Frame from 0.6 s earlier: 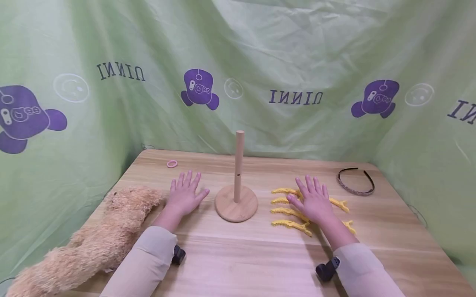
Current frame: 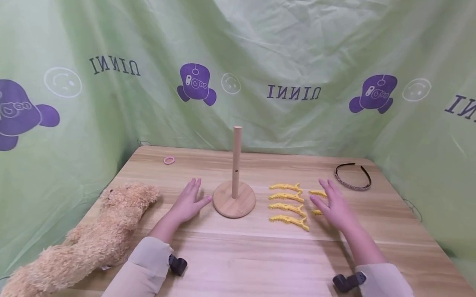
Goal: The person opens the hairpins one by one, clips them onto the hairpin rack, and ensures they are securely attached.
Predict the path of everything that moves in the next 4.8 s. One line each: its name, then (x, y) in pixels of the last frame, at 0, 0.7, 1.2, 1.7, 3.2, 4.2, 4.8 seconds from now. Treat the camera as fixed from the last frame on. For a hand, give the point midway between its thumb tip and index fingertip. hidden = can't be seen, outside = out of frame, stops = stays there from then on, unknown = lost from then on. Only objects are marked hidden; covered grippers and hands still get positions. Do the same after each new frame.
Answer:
yellow hair clip: (318, 212) (318, 212) (326, 210) (301, 194) (238, 187) stops
left hand: (204, 188) (216, 201) stops
right hand: (317, 188) (346, 217) (345, 221) (319, 204) (250, 189) (262, 186) (312, 185)

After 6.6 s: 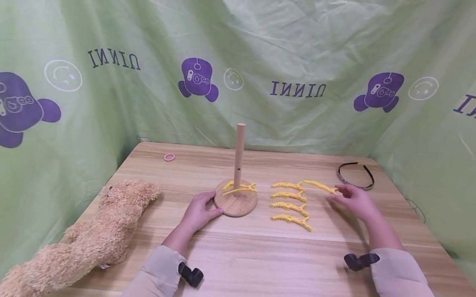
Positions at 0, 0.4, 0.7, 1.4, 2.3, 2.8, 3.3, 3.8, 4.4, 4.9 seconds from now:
yellow hair clip: (322, 186) (304, 179) (281, 179) (247, 177) (241, 182) stops
right hand: (334, 192) (318, 183) (295, 182) (260, 180) (252, 183) (252, 183) (260, 181) (286, 189) (304, 213) (306, 223)

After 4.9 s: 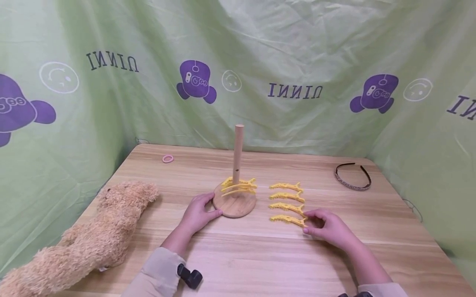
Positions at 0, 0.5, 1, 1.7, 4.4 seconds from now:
yellow hair clip: (289, 219) (290, 220) (290, 219) (280, 194) (240, 178)
right hand: (304, 223) (304, 226) (305, 226) (295, 200) (254, 176)

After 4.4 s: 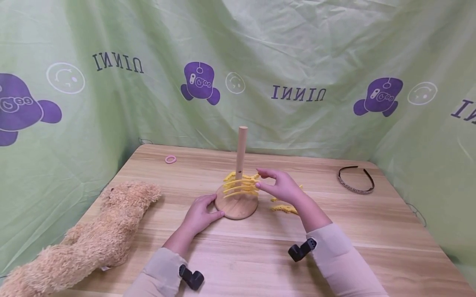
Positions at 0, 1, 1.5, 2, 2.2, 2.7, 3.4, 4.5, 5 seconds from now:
yellow hair clip: (286, 209) (286, 209) (286, 209) (290, 210) (290, 210) (290, 203) (283, 173) (245, 169) (242, 170)
right hand: (257, 178) (301, 203) (304, 212) (303, 213) (304, 213) (306, 208) (300, 178) (261, 171) (256, 171)

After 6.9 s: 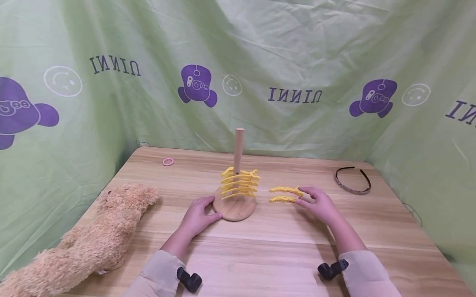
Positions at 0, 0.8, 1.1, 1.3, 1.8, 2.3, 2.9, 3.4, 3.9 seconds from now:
yellow hair clip: (286, 200) (286, 200) (286, 200) (286, 200) (287, 187) (278, 164) (259, 162) (242, 165) (239, 166)
right hand: (299, 194) (300, 204) (299, 204) (299, 204) (302, 192) (292, 169) (274, 166) (257, 167) (254, 169)

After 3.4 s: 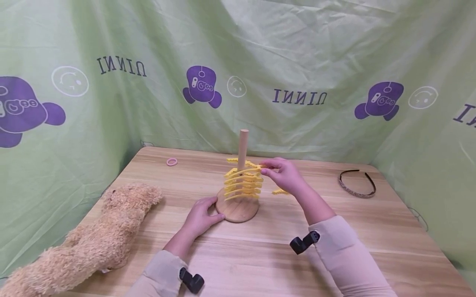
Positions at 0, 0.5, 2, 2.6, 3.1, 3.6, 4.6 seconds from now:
yellow hair clip: (281, 192) (281, 192) (281, 192) (281, 192) (290, 191) (291, 191) (292, 164)
right hand: (261, 168) (258, 170) (281, 172) (299, 184) (301, 191) (302, 193) (305, 170)

